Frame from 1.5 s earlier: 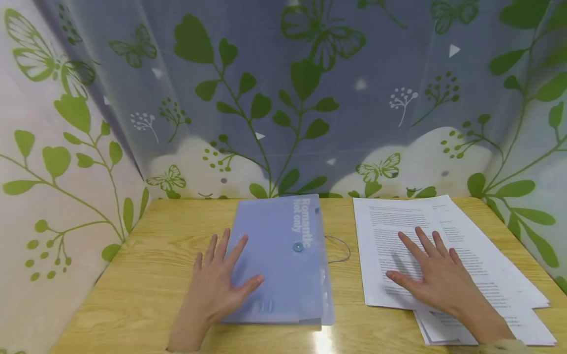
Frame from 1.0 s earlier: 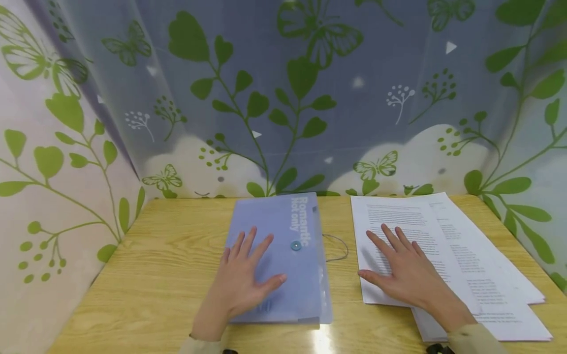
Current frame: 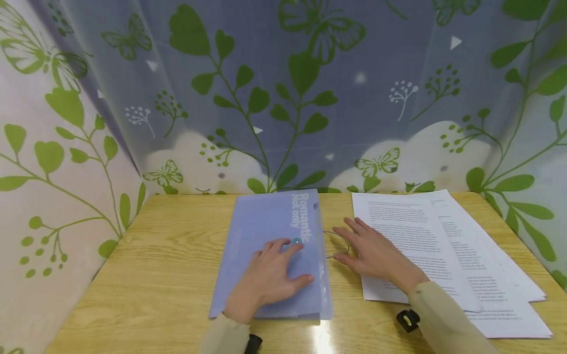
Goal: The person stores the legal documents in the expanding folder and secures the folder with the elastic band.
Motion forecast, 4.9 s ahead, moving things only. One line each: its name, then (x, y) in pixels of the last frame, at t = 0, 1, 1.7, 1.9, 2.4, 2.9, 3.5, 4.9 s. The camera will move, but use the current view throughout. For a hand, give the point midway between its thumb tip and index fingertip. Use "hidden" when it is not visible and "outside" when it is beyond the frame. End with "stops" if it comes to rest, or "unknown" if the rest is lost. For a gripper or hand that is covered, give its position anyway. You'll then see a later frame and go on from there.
left hand: (307, 255) (322, 267) (321, 268) (321, 266) (308, 254) (302, 242) (291, 235) (266, 222)

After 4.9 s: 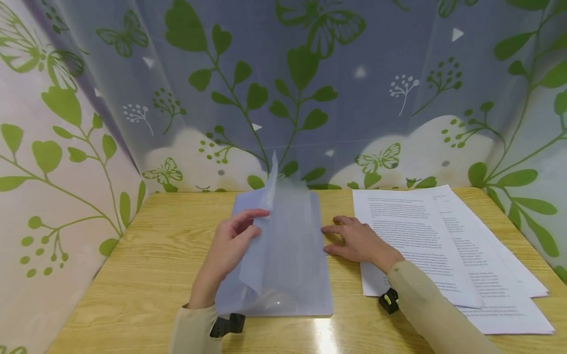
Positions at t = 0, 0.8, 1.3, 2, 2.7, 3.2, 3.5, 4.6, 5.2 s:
right hand: (322, 236) (338, 230) (350, 230) (374, 228) (395, 229) (405, 231) (418, 235) (440, 242) (437, 240)

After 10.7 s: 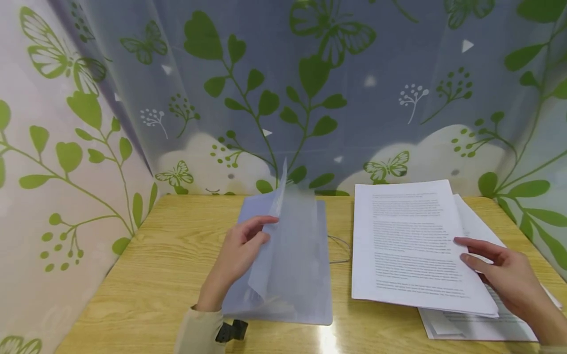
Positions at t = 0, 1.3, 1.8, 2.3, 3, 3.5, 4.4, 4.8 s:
thin bundle of printed documents: (414, 243) (389, 230) (376, 230) (365, 232) (349, 228) (342, 233) (330, 236) (323, 233)
right hand: (444, 243) (428, 230) (415, 229) (405, 228) (388, 223) (380, 221) (369, 216) (363, 211)

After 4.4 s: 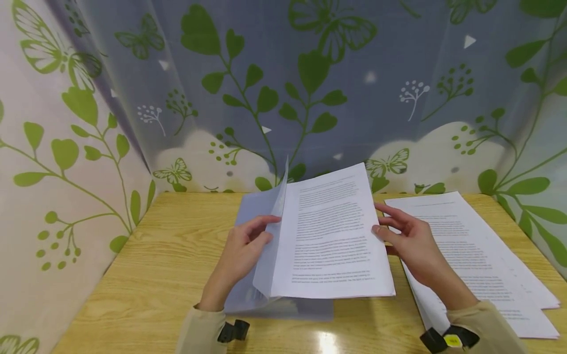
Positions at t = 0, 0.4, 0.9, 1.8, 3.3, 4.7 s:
thin bundle of printed documents: (330, 234) (323, 232) (312, 233) (305, 235) (293, 240) (290, 242)
right hand: (369, 214) (363, 209) (351, 209) (339, 211) (318, 221) (311, 234)

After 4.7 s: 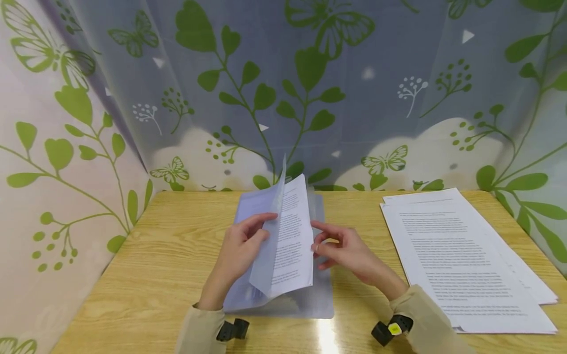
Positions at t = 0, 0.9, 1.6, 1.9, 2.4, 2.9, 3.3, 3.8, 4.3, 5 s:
right hand: (310, 232) (308, 240) (306, 242) (308, 244) (324, 241) (343, 238) (363, 236) (381, 235) (398, 232) (419, 234)

